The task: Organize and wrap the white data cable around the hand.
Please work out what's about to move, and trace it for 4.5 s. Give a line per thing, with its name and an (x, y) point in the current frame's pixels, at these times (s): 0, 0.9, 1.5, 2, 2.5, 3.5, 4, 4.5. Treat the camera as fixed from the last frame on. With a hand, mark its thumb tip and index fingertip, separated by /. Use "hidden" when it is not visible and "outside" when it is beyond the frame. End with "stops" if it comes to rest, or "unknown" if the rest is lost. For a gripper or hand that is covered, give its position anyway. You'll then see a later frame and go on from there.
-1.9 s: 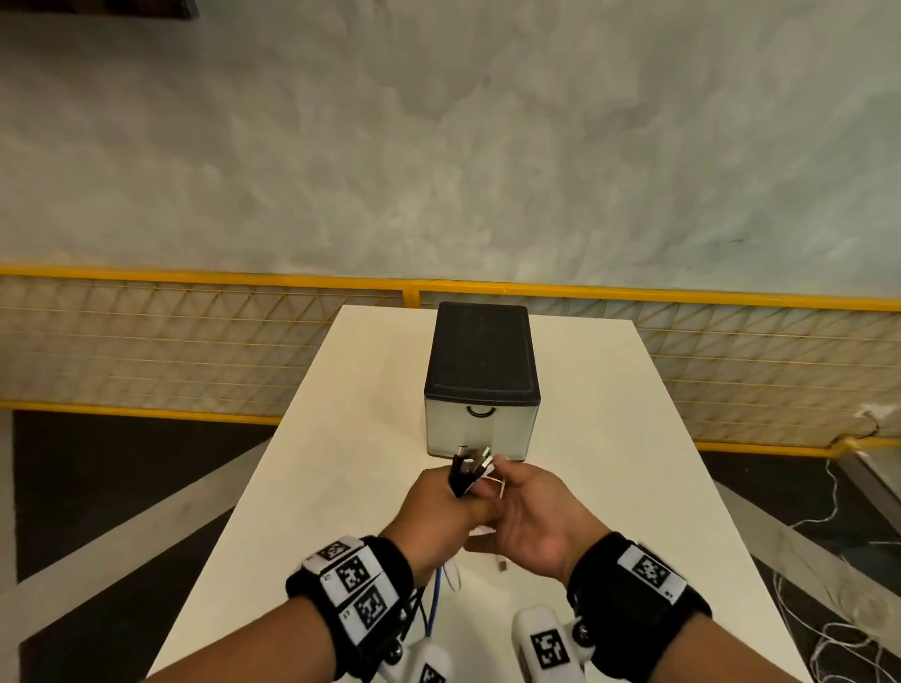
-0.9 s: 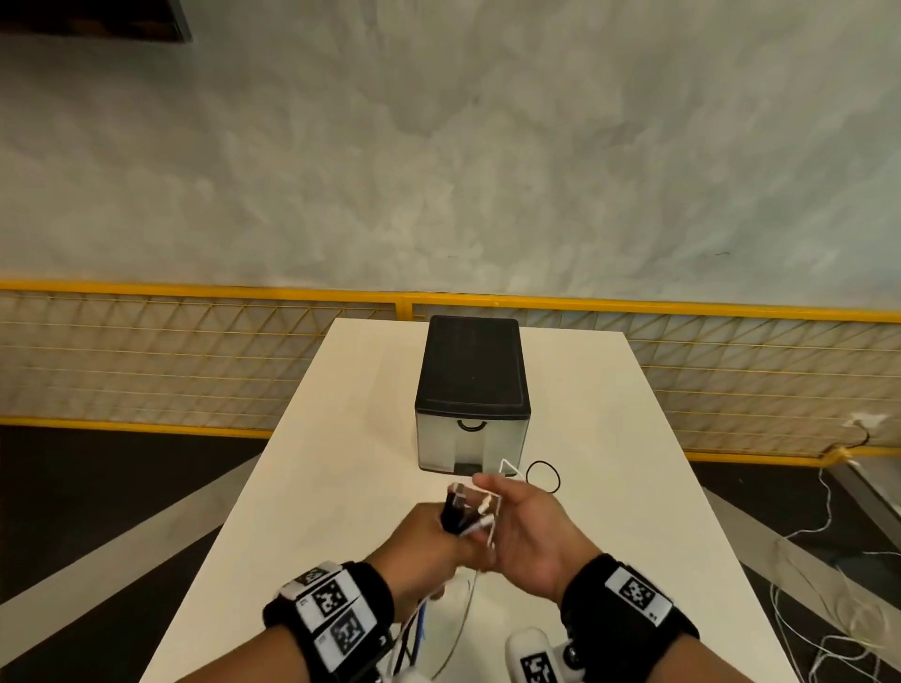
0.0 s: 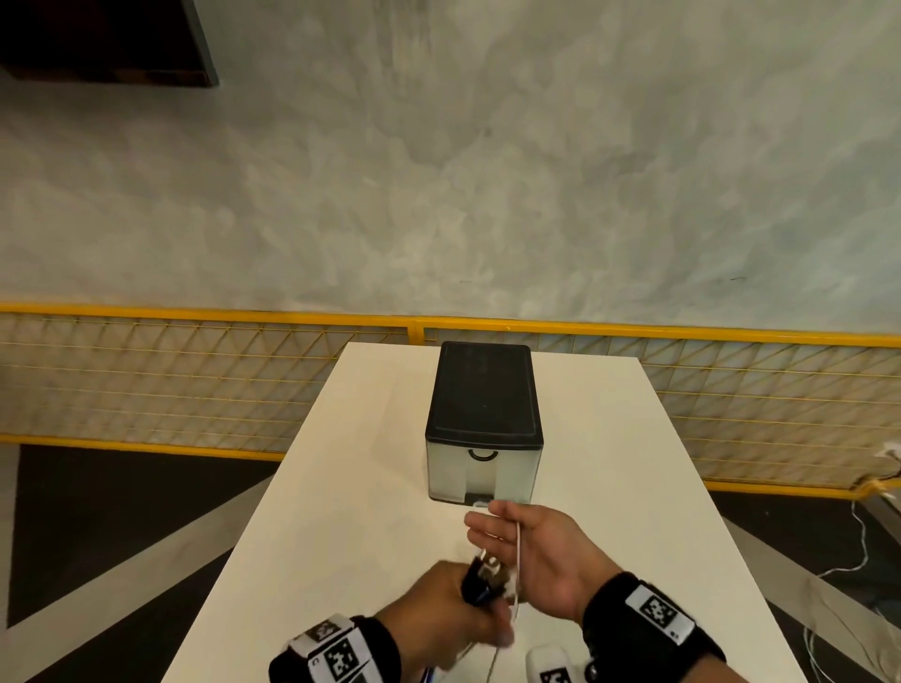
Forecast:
bundle of black, blue and white cables: (483, 582) (469, 575) (411, 522) (417, 502) (421, 482) (492, 498) (481, 486) (476, 477)
thin black cable: (540, 528) (540, 528) (540, 528) (540, 528) (469, 442) hidden hidden (482, 346)
left hand: (507, 631)/(511, 626) (497, 619)/(494, 617) (440, 512)/(449, 550) (451, 493)/(449, 541) (452, 479)/(460, 506) (514, 503)/(527, 513) (509, 483)/(527, 500) (505, 470)/(522, 493)
right hand: (501, 507)/(484, 511) (493, 557)/(481, 568) outside (558, 516)/(547, 511) (535, 528)/(536, 525) (527, 487)/(520, 481) (508, 516)/(531, 506) (494, 532)/(506, 547)

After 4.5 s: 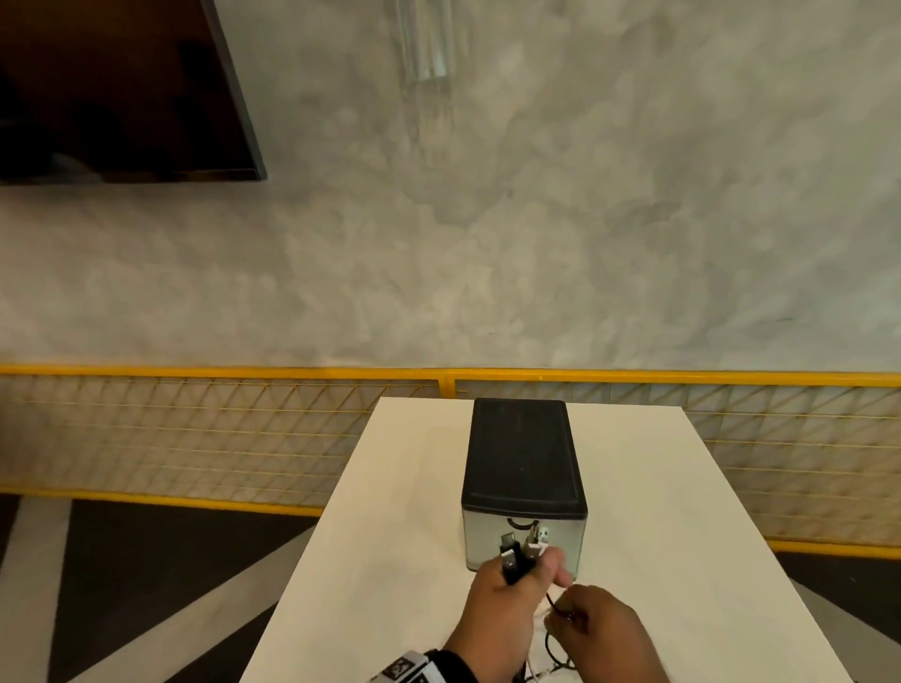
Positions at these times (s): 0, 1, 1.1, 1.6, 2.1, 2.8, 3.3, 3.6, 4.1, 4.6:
bundle of black, blue and white cables: (518, 560) (498, 546) (490, 542) (510, 605) (514, 603) outside (419, 619) (447, 625) (447, 631) (476, 570)
thin black cable: (555, 627) (597, 649) (589, 653) outside (562, 682) outside outside outside outside outside
white data cable: (548, 636) (548, 636) (548, 636) (548, 636) (548, 636) (548, 636) (548, 636) (548, 636) outside (533, 593)
left hand: (549, 552)/(569, 582) (525, 535)/(544, 555) (516, 532)/(535, 551) (545, 618)/(552, 661) (544, 614)/(548, 629) outside (449, 625)/(447, 644) (476, 630)/(485, 655) (475, 621)/(487, 676) (513, 570)/(521, 585)
right hand: (541, 621)/(555, 641) (592, 612)/(587, 661) (638, 606)/(638, 643) (589, 598)/(590, 613) (553, 624)/(538, 621) (579, 583)/(566, 576) outside outside outside (538, 581)/(544, 583)

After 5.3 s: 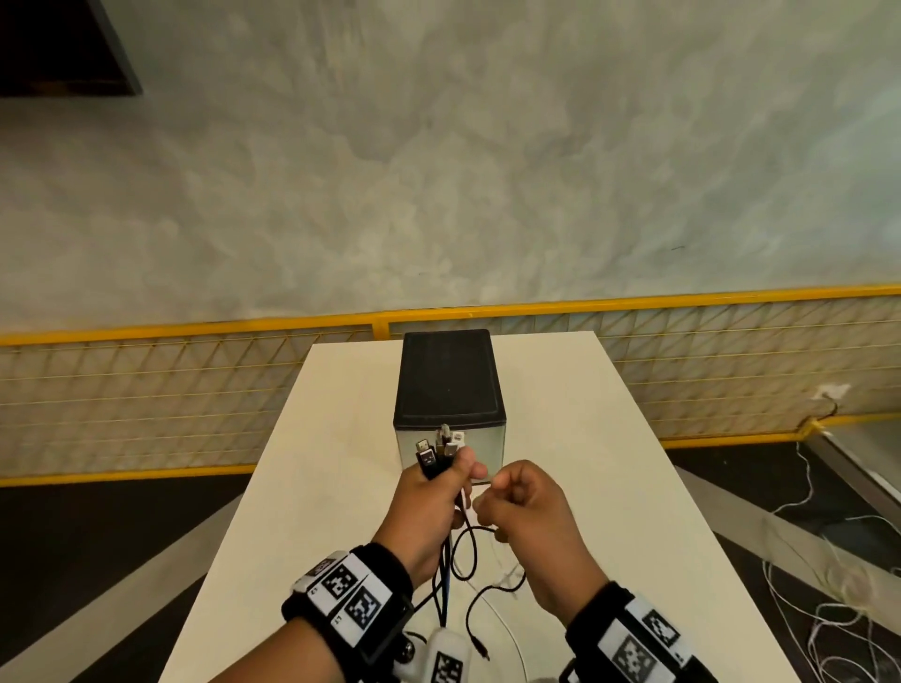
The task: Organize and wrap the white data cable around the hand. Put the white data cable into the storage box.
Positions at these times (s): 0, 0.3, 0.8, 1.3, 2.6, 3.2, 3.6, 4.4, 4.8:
bundle of black, blue and white cables: (438, 462) (431, 472) (420, 529) (459, 518) (476, 533) (423, 637) (421, 505) (456, 431) (457, 442)
thin black cable: (487, 589) (470, 589) (467, 540) (465, 592) (458, 640) (457, 629) (456, 622) (478, 544) hidden
white data cable: (472, 500) (511, 508) (508, 493) (452, 501) (461, 522) (518, 666) outside (476, 665) hidden
left hand: (467, 447)/(487, 468) (456, 457)/(479, 474) (447, 530)/(450, 573) (494, 544)/(498, 523) (505, 562)/(507, 536) outside (451, 514)/(452, 528) (505, 440)/(488, 408) (505, 424)/(491, 382)
right hand: (480, 508)/(494, 494) (471, 511)/(447, 544) (538, 478)/(528, 481) (494, 499)/(463, 505) (485, 513)/(458, 519) (587, 540)/(590, 540) outside/(565, 642) (469, 513)/(467, 417) (425, 515)/(416, 479)

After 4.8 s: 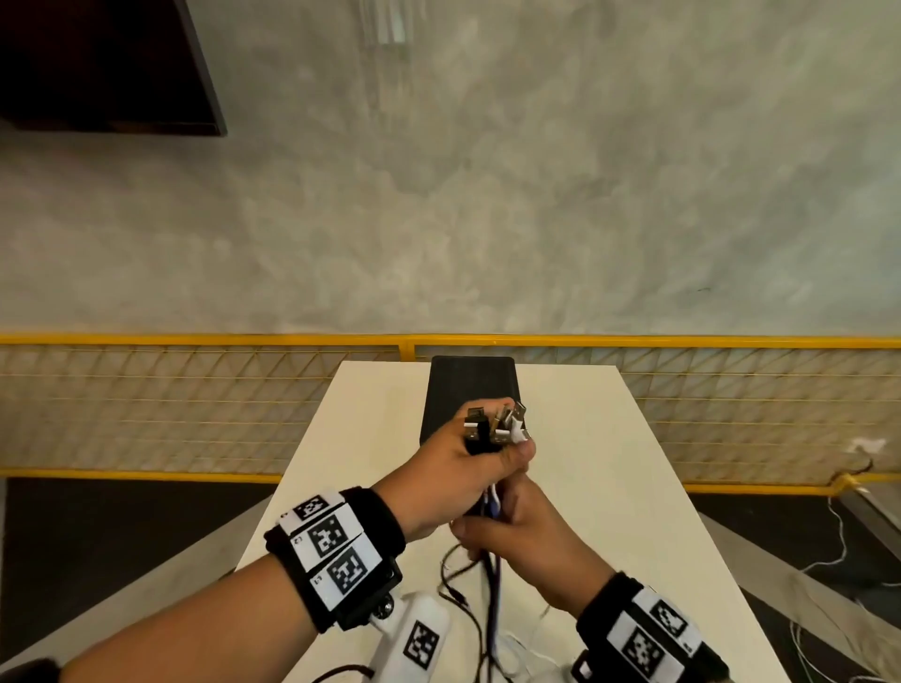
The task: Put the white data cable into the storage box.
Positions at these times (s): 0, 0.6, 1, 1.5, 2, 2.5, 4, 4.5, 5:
bundle of black, blue and white cables: (489, 458) (467, 460) (445, 454) (472, 538) (443, 458) (461, 456) (481, 471) (476, 449) (459, 443)
left hand: (534, 444)/(522, 405) (519, 465)/(541, 478) (467, 394)/(485, 445) (501, 572)/(484, 622) (459, 413)/(492, 444) (486, 430)/(510, 432) (503, 488)/(501, 496) (496, 410)/(520, 422) (471, 396)/(471, 407)
right hand: (455, 523)/(450, 489) (452, 525)/(447, 516) (444, 599)/(441, 601) (499, 549)/(503, 551) (473, 482)/(443, 458) (479, 497)/(457, 470) (495, 482)/(477, 461) (477, 485)/(472, 414) (488, 564)/(480, 563)

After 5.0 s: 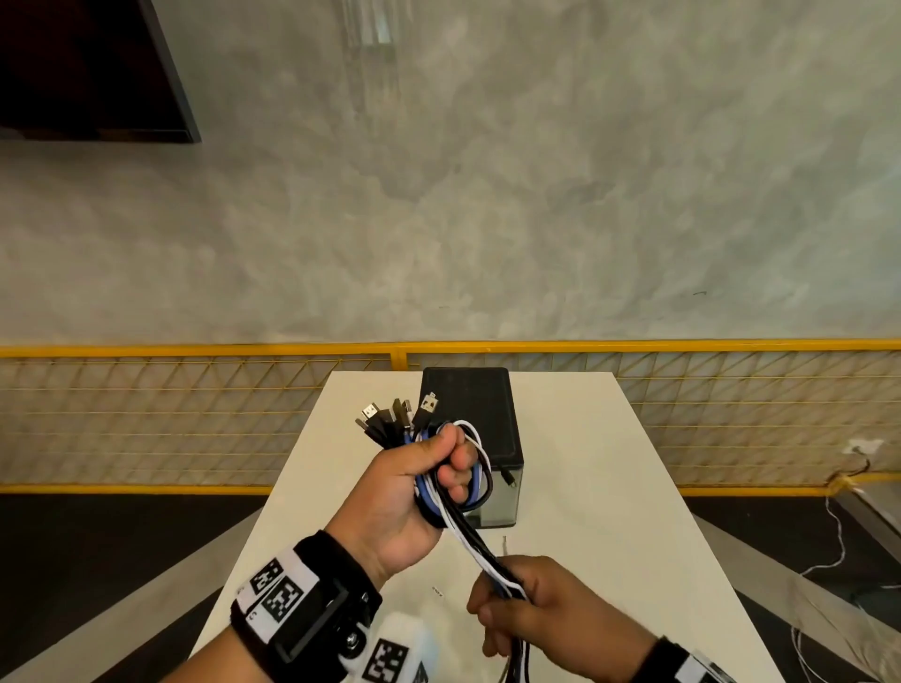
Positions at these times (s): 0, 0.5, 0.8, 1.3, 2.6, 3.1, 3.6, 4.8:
bundle of black, blue and white cables: (448, 479) (455, 546) (481, 566) (448, 476) (394, 444) (462, 541) (464, 637) (451, 491)
left hand: (460, 428)/(460, 441) (487, 512)/(475, 541) (497, 611)/(499, 614) (461, 455)/(476, 466) (423, 431)/(426, 427) (458, 506)/(463, 527) (482, 648)/(489, 646) (483, 519)/(479, 493)
right hand: (481, 611)/(472, 612) (510, 591)/(510, 589) (500, 559)/(490, 554) (492, 508)/(467, 446) (480, 521)/(480, 529) (493, 512)/(451, 528) (480, 538)/(485, 518) (521, 462)/(526, 459)

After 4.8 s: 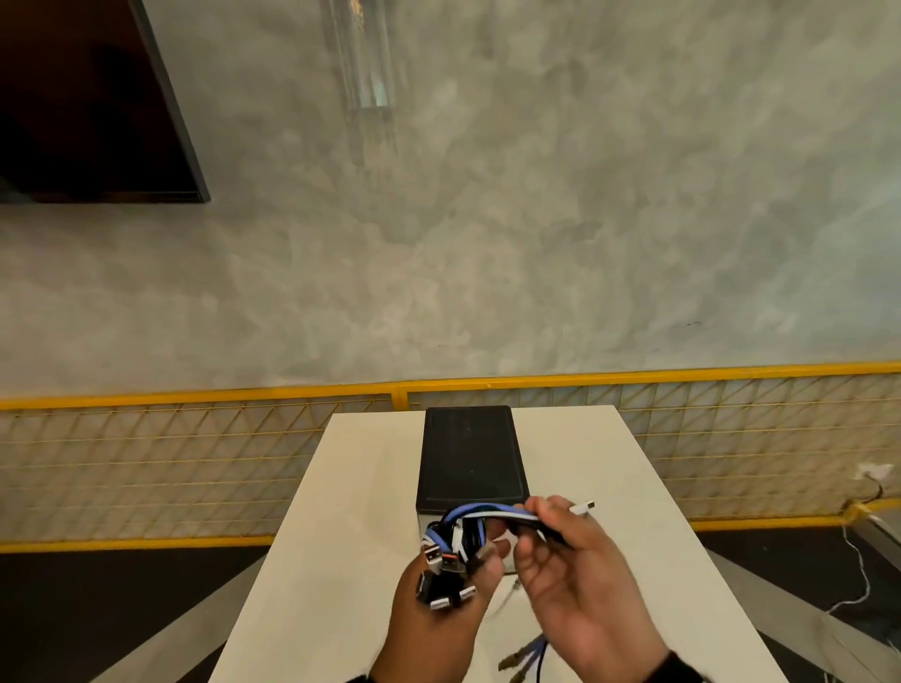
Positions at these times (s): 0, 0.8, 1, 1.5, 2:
bundle of black, blue and white cables: (462, 542) (444, 512) (426, 500) (442, 514) (420, 501)
left hand: (496, 571)/(490, 543) (459, 494)/(471, 486) (433, 487)/(444, 472) (448, 486)/(459, 495) (423, 477)/(421, 481)
right hand: (531, 509)/(537, 506) (522, 556)/(480, 515) (534, 525)/(523, 506) (447, 621)/(462, 573) (506, 610)/outside

